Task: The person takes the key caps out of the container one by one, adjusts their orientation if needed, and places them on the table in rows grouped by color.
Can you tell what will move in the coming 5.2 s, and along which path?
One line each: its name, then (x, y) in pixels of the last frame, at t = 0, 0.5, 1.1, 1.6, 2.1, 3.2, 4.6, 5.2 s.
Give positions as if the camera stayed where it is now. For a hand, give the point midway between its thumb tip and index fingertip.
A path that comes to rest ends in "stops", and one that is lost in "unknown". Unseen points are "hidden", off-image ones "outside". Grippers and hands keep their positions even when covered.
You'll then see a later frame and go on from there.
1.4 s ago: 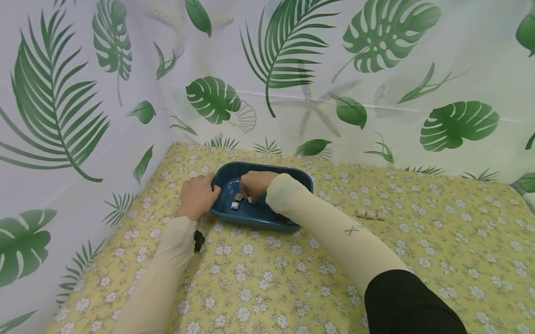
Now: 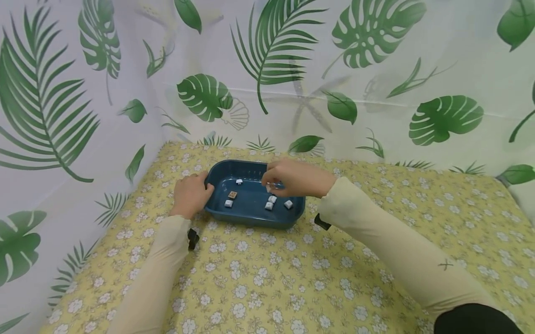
beige key cap: (269, 186) (285, 184) (321, 187) (338, 187) (360, 188) (384, 208) stops
right hand: (275, 190) (288, 189) (321, 189) (336, 192) (357, 190) (380, 209) (381, 207) (381, 179)

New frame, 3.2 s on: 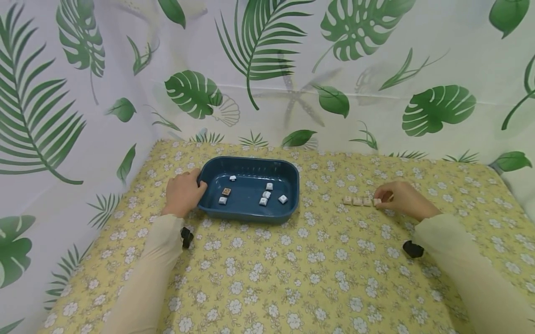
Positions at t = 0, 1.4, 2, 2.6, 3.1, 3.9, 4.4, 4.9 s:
right hand: (373, 202) (374, 200) (373, 174) (302, 158) (242, 172) (234, 191) (234, 190) (237, 184)

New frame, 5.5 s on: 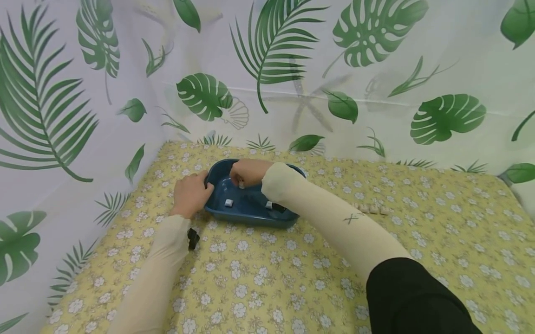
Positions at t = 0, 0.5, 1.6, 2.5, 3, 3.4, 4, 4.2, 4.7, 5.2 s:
beige key cap: (241, 185) (243, 183) (278, 175) (354, 180) (389, 193) (398, 204) (397, 210) stops
right hand: (249, 185) (253, 183) (284, 176) (355, 182) (387, 195) (395, 204) (394, 210) stops

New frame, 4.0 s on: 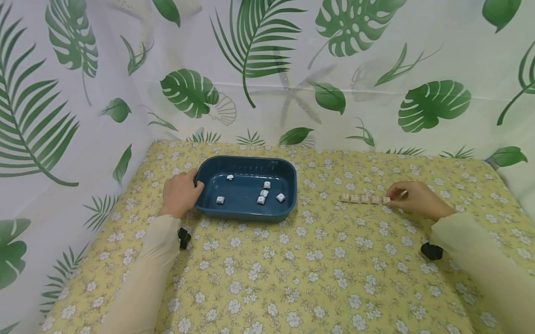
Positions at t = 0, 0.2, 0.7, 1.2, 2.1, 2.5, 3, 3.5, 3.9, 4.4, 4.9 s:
right hand: (384, 200) (383, 199) (383, 199) (382, 200) (382, 199) (394, 183) (369, 162) (296, 155) (266, 186) (268, 207) (262, 208)

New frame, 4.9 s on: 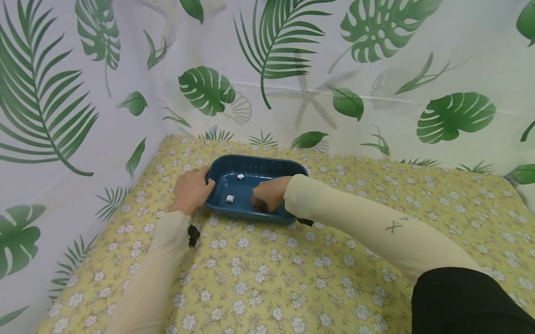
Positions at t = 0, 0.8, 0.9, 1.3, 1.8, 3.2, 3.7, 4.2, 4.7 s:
white key cap: (230, 199) (230, 199) (230, 199) (229, 199) hidden (289, 153) (346, 165) (366, 188) (370, 205)
right hand: (272, 210) (241, 196) (239, 197) (239, 198) (239, 196) (295, 162) (349, 171) (367, 190) (370, 206)

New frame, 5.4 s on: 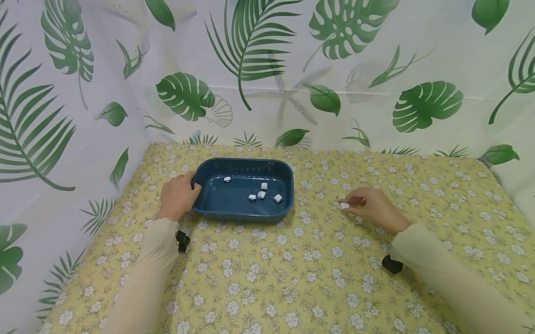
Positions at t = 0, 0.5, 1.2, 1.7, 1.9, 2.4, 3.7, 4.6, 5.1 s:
white key cap: (264, 186) (264, 186) (264, 186) (264, 186) (264, 186) (264, 186) hidden hidden (268, 165)
right hand: (345, 205) (342, 208) (345, 207) (334, 175) (311, 164) (261, 161) (269, 185) (264, 178) (272, 167)

